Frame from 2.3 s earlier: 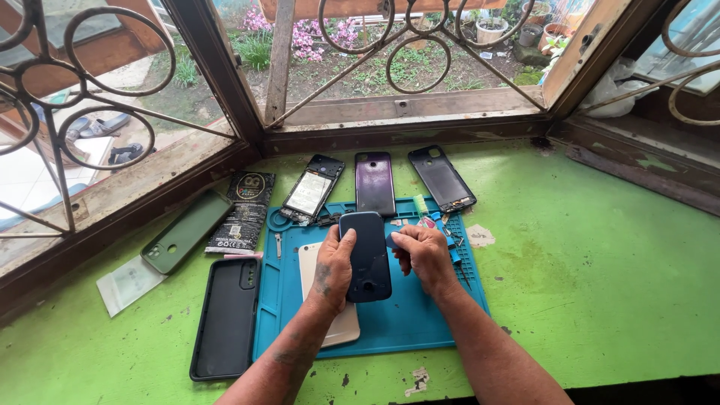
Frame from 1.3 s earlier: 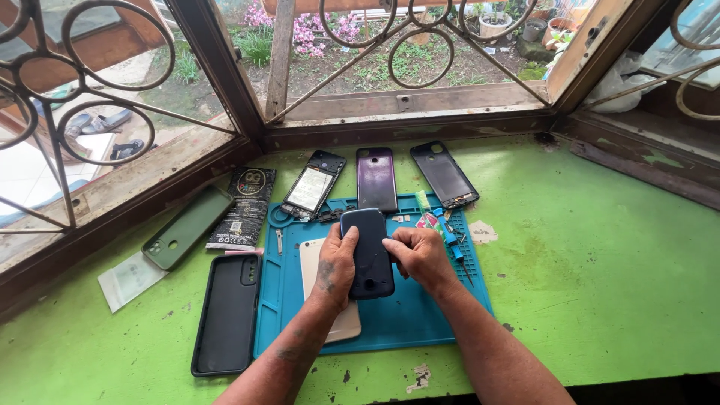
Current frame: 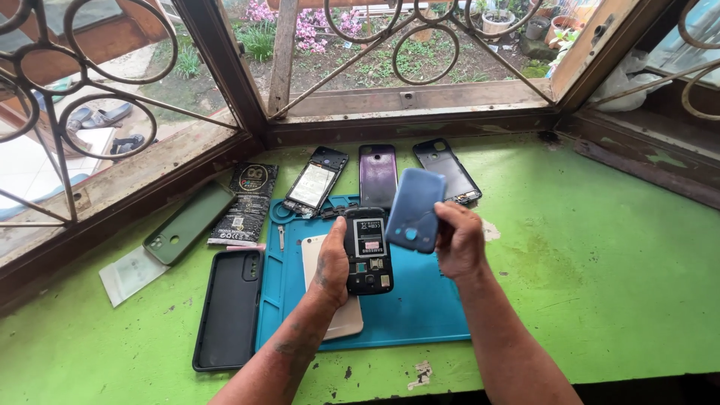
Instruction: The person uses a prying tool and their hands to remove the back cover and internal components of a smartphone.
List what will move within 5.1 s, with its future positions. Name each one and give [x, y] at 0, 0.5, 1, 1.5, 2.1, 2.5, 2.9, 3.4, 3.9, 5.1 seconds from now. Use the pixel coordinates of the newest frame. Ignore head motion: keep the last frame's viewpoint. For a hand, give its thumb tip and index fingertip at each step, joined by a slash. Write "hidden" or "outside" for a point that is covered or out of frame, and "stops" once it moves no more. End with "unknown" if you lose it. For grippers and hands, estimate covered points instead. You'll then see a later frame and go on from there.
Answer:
black smartphone body: [368, 252] [369, 253] [373, 256] [373, 259] [375, 259] [376, 260] [382, 267] [389, 272] [398, 257] [387, 255]
blue phone back cover: [415, 210] [461, 187] [473, 216] [466, 215] [465, 209] [460, 205] stops
blue plastic pry pick: hidden hidden hidden hidden [493, 216] [495, 206] [409, 236] [403, 249] [413, 239] [418, 228]
black and silver phone battery: [369, 237] [371, 240] [377, 244] [378, 247] [380, 246] [382, 247] [390, 256] [395, 262] [403, 250] [394, 249]
left hand: [341, 218]/[370, 225] [349, 221]/[369, 227] [363, 229]/[377, 228] [367, 233]/[378, 225] [370, 237]/[374, 218] [373, 244]/[375, 218] [375, 249]/[389, 218] [377, 240]/[390, 218] [383, 241]/[381, 217] [389, 280]/[377, 215]
right hand: [436, 205]/[435, 217] [481, 189]/[478, 201] [484, 203]/[490, 213] [482, 209]/[487, 220] [493, 207]/[493, 218] [497, 193]/[496, 209] [410, 227]/[409, 240] [399, 241]/[399, 253] [409, 228]/[409, 240] [421, 217]/[419, 228]

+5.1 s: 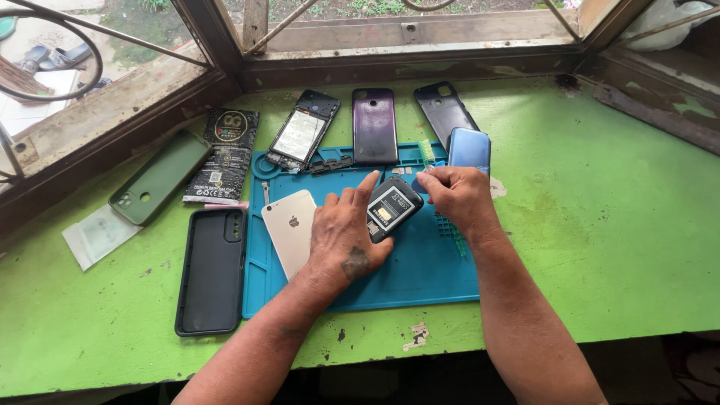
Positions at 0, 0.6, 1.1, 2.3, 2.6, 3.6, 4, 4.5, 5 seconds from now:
blue plastic pry pick: [419, 186] [413, 189] [417, 185] [414, 186] [411, 187] [363, 195] stops
left hand: [385, 241]/[373, 170] [388, 244]/[377, 198] [389, 240]/[376, 201] [412, 238]/[387, 204] [413, 233]/[384, 194] [356, 195]/[362, 186] [352, 192]/[366, 186] [359, 198]/[364, 184] [358, 197]/[362, 182]
right hand: [422, 173]/[419, 185] [416, 175]/[413, 185] [420, 172]/[417, 179] [416, 172]/[416, 185] [412, 176]/[409, 185] [477, 143]/[452, 157] [443, 158]/[441, 159] [453, 150]/[445, 165] [442, 157]/[439, 167]

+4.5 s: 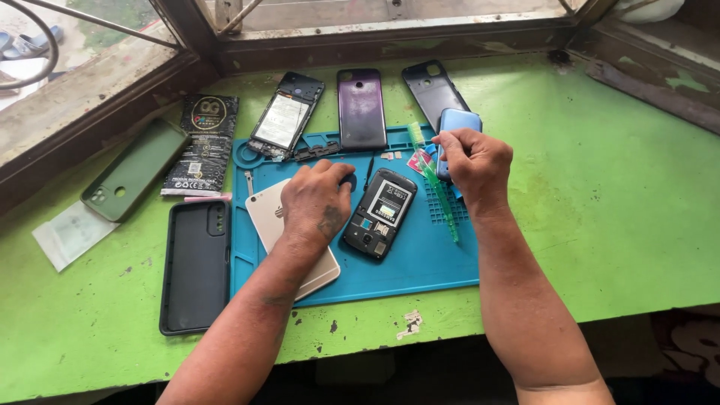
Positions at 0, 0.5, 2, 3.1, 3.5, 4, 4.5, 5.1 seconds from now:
left hand: [348, 185]/[352, 171] [346, 184]/[350, 169] [339, 180]/[340, 168] [339, 180]/[341, 165] [339, 178]/[340, 166] [370, 165]/[359, 159] [369, 159]/[360, 159] [361, 156]/[357, 140]
right hand: [443, 132]/[435, 147] [432, 140]/[429, 151] [413, 149]/[410, 151] [409, 156]/[403, 158] [408, 157]/[400, 158] [404, 156]/[398, 157] [406, 156]/[400, 157] [399, 160]/[394, 156]

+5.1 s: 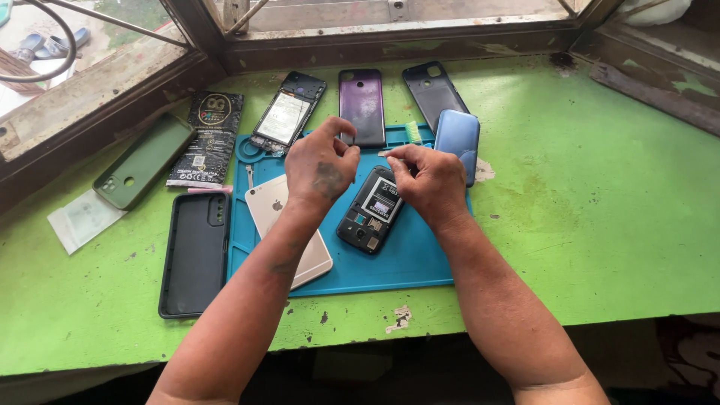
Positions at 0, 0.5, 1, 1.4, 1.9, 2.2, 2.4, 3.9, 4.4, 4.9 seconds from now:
thin black prying tool: hidden [381, 183] [390, 172] [418, 150] [419, 146] [417, 142] [410, 145] [405, 158] stops
left hand: [357, 153]/[354, 137] [373, 168]/[371, 127] [377, 160]/[380, 129] [352, 153]/[355, 128] [341, 156]/[346, 136] [341, 156]/[347, 136] [345, 156]/[352, 138] [381, 181]/[377, 171] [384, 204]/[375, 177] [391, 212]/[375, 177]
right hand: [393, 157]/[389, 153] [375, 169]/[367, 152] [386, 164]/[375, 164] [405, 158]/[393, 156] [407, 164]/[395, 157] [407, 159]/[399, 149] [407, 151]/[394, 152] [409, 144]/[406, 140] [407, 150]/[401, 145] [402, 153]/[396, 146]

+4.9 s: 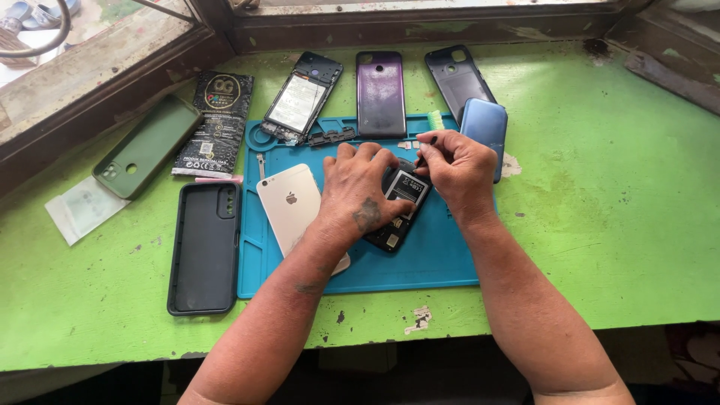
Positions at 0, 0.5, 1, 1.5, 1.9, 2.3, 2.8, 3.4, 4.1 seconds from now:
left hand: [411, 207]/[394, 170] [418, 220]/[396, 169] [415, 227]/[396, 170] [415, 226]/[397, 170] [416, 216]/[395, 172] [408, 189]/[397, 174] [407, 184]/[399, 179] stops
right hand: [426, 144]/[420, 137] [424, 153]/[420, 130] [424, 152]/[420, 117] [429, 149]/[427, 112] [432, 147]/[433, 108] stops

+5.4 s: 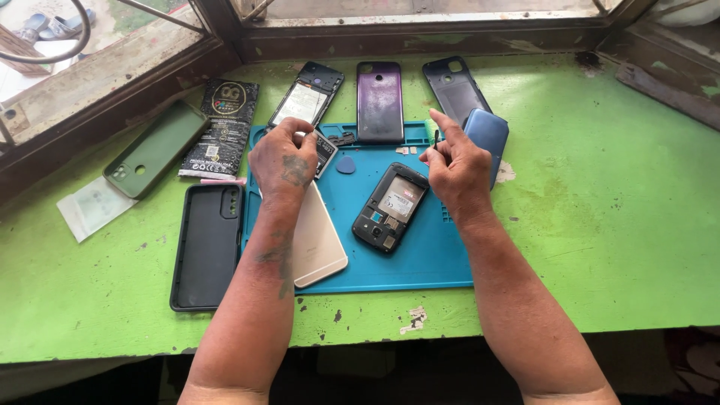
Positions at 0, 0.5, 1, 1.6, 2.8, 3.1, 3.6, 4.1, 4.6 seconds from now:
thin black prying tool: [435, 141] hidden hidden hidden [407, 156] stops
black and silver phone battery: [318, 153] [302, 141] stops
left hand: [313, 136]/[312, 132] [289, 127]/[291, 114] [290, 129]/[290, 116] [303, 133]/[292, 117] [377, 173]/[375, 171] [365, 158]/[360, 155] [326, 152]/[323, 149] [325, 144]/[324, 141] [411, 209]/[396, 154]
right hand: [433, 150]/[432, 114] [425, 156]/[413, 127] [423, 157]/[410, 130] [419, 161]/[406, 135] [413, 166]/[400, 140] stops

